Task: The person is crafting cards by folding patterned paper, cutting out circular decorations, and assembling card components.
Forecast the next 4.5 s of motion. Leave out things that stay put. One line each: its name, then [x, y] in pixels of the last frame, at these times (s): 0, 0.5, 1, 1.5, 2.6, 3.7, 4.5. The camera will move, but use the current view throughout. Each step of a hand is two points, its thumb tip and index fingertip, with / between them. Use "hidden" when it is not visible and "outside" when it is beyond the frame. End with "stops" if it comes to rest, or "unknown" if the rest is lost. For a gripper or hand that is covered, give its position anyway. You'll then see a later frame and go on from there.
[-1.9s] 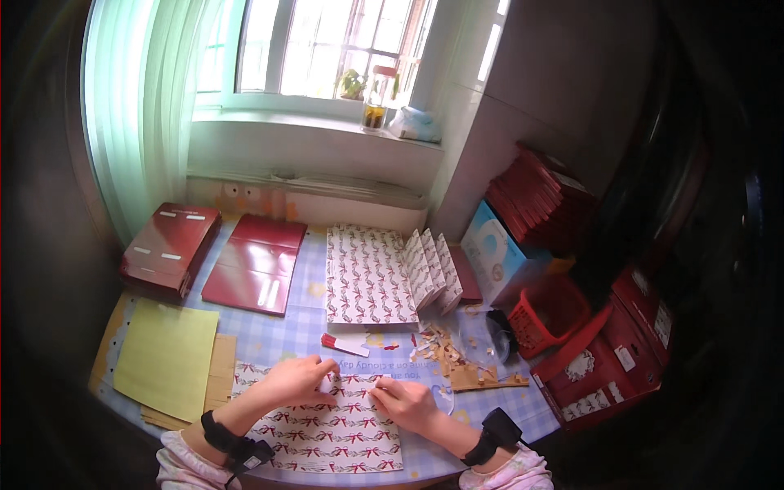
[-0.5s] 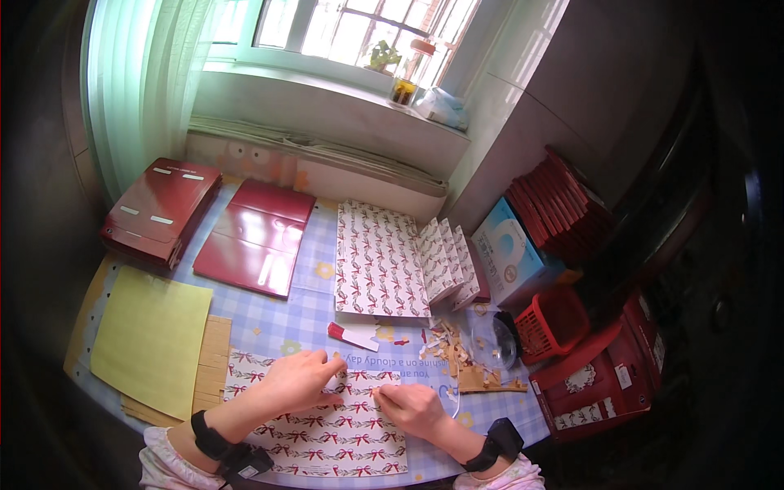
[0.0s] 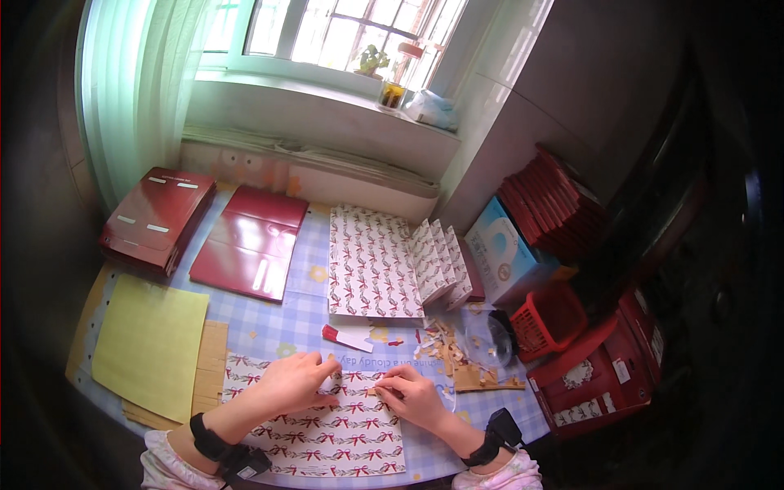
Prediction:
left hand: [337, 403]/[334, 371] [337, 401]/[334, 372] [336, 401]/[333, 370] [331, 387]/[330, 361] [351, 345]/[351, 340] stops
right hand: [378, 392]/[379, 387] [369, 391]/[371, 385] [367, 390]/[371, 384] [364, 387]/[366, 382] stops

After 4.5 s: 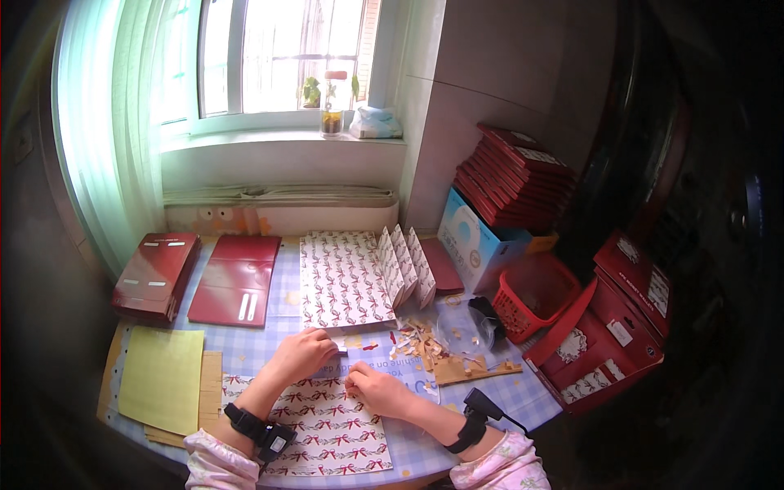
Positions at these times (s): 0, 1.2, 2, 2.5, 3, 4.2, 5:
narrow red label strip: hidden [334, 340] [363, 371] [370, 370] [360, 362] [347, 390] [347, 395]
left hand: [334, 353]/[333, 351] [333, 344]/[338, 333] [358, 378]/[365, 371] [366, 380]/[368, 375] [344, 359]/[342, 367] [340, 391]/[339, 397] [324, 377]/[325, 375]
right hand: [352, 390]/[353, 385] [410, 347]/[410, 340] [369, 380]/[367, 376] [373, 373]/[374, 365] [375, 365]/[372, 356] [354, 395]/[353, 386] [355, 401]/[354, 390]

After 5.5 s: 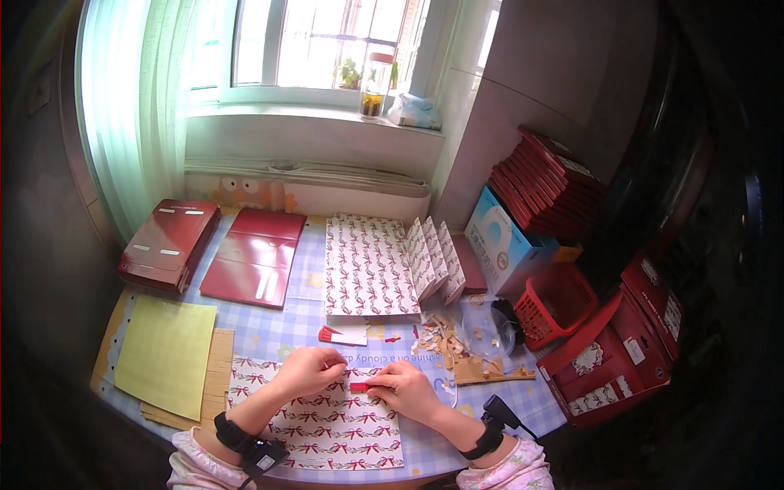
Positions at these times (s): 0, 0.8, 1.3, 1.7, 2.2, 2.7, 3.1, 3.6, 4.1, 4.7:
white paper sheet with red bow pattern: [317, 418] [317, 418] [317, 418] [317, 418] [317, 418] [326, 394] [358, 324] [367, 342] [375, 341] [365, 365]
narrow red label strip: [363, 387] [362, 387] [364, 389] [364, 387] [368, 386] [367, 356] [432, 310] [426, 324] [418, 313] hidden
left hand: [342, 368]/[343, 365] [348, 388]/[358, 380] [351, 396]/[367, 393] [348, 395]/[363, 395] [322, 393]/[317, 355] [319, 357]/[309, 347] [289, 303]/[256, 268] [339, 360]/[326, 303] [335, 342]/[345, 346] [349, 371]/[363, 366]
right hand: [369, 393]/[369, 383] [369, 394]/[368, 384] [369, 393]/[369, 385] [368, 392]/[368, 384] [390, 374]/[385, 358] [381, 384]/[375, 360] [417, 345]/[416, 329] [417, 349]/[416, 332] [414, 345]/[423, 326] [380, 387]/[390, 359]

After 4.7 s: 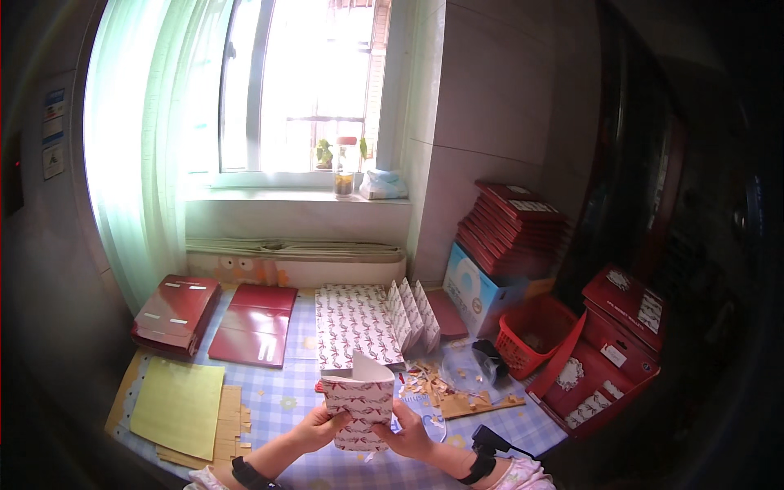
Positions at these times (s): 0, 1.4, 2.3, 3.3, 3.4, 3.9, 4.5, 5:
white paper sheet with red bow pattern: [358, 408] [344, 414] [434, 305] [426, 311] stops
left hand: [344, 414]/[357, 410] [300, 376]/[291, 383] [302, 369]/[305, 372] [306, 377]/[302, 375] [305, 376]/[301, 374] [268, 356]/[257, 345] [281, 362]/[263, 343] [281, 352]/[271, 345]
right hand: [372, 424]/[379, 400] [382, 415]/[388, 410] [450, 308]/[454, 309] [386, 356]/[396, 340] [380, 368]/[388, 352] [351, 431]/[351, 423] [346, 441]/[345, 432] [347, 441]/[345, 431]

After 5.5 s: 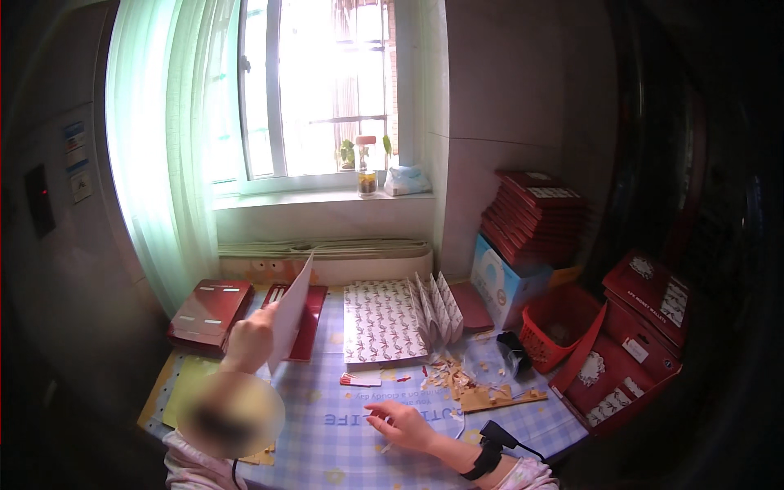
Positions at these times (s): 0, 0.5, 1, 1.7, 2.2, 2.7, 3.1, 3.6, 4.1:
glossy red card with two white slots: [289, 312] [307, 358] [350, 414] [369, 436] stops
round scalloped paper decoration: hidden hidden hidden hidden hidden hidden [370, 367] [360, 376] [372, 396]
left hand: [270, 323]/[275, 305] [228, 378]/[243, 363] [284, 425]/[281, 405] [310, 457]/[331, 454] [281, 440]/[323, 452] [269, 388]/[275, 379] [270, 383]/[273, 373] [264, 371]/[266, 365] [263, 372]/[265, 367]
right hand: [370, 421]/[369, 409] [414, 376]/[421, 353] [447, 383]/[417, 373] [436, 416]/[410, 423] [383, 377]/[390, 371] [375, 376]/[391, 366] [385, 365]/[392, 353] [375, 372]/[371, 366] [389, 395]/[387, 391]

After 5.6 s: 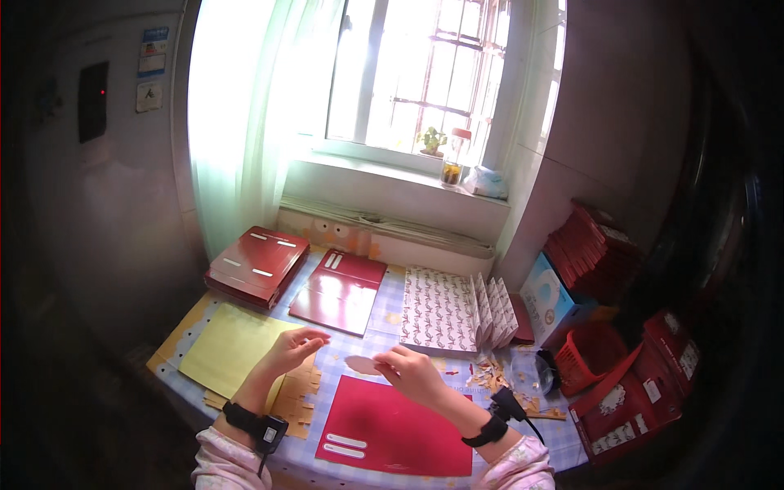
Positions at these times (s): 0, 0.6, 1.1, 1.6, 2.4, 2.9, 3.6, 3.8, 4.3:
round scalloped paper decoration: [364, 365] [317, 352] [317, 353] [318, 351] [343, 347] [346, 349] [344, 351] [345, 352] [342, 344]
left hand: [321, 343]/[325, 339] [310, 347]/[309, 349] [311, 348]/[310, 351] [311, 348]/[311, 349] [329, 349]/[335, 350] [334, 355]/[341, 353] [334, 357]/[342, 353] [332, 357]/[341, 353] [328, 349]/[335, 345]
right hand: [378, 367]/[378, 361] [306, 393]/[312, 390] [304, 393]/[313, 394] [307, 388]/[311, 389] [357, 357]/[357, 352] [356, 360]/[352, 353] [356, 364]/[351, 355] [355, 363]/[350, 356] [352, 357]/[352, 354]

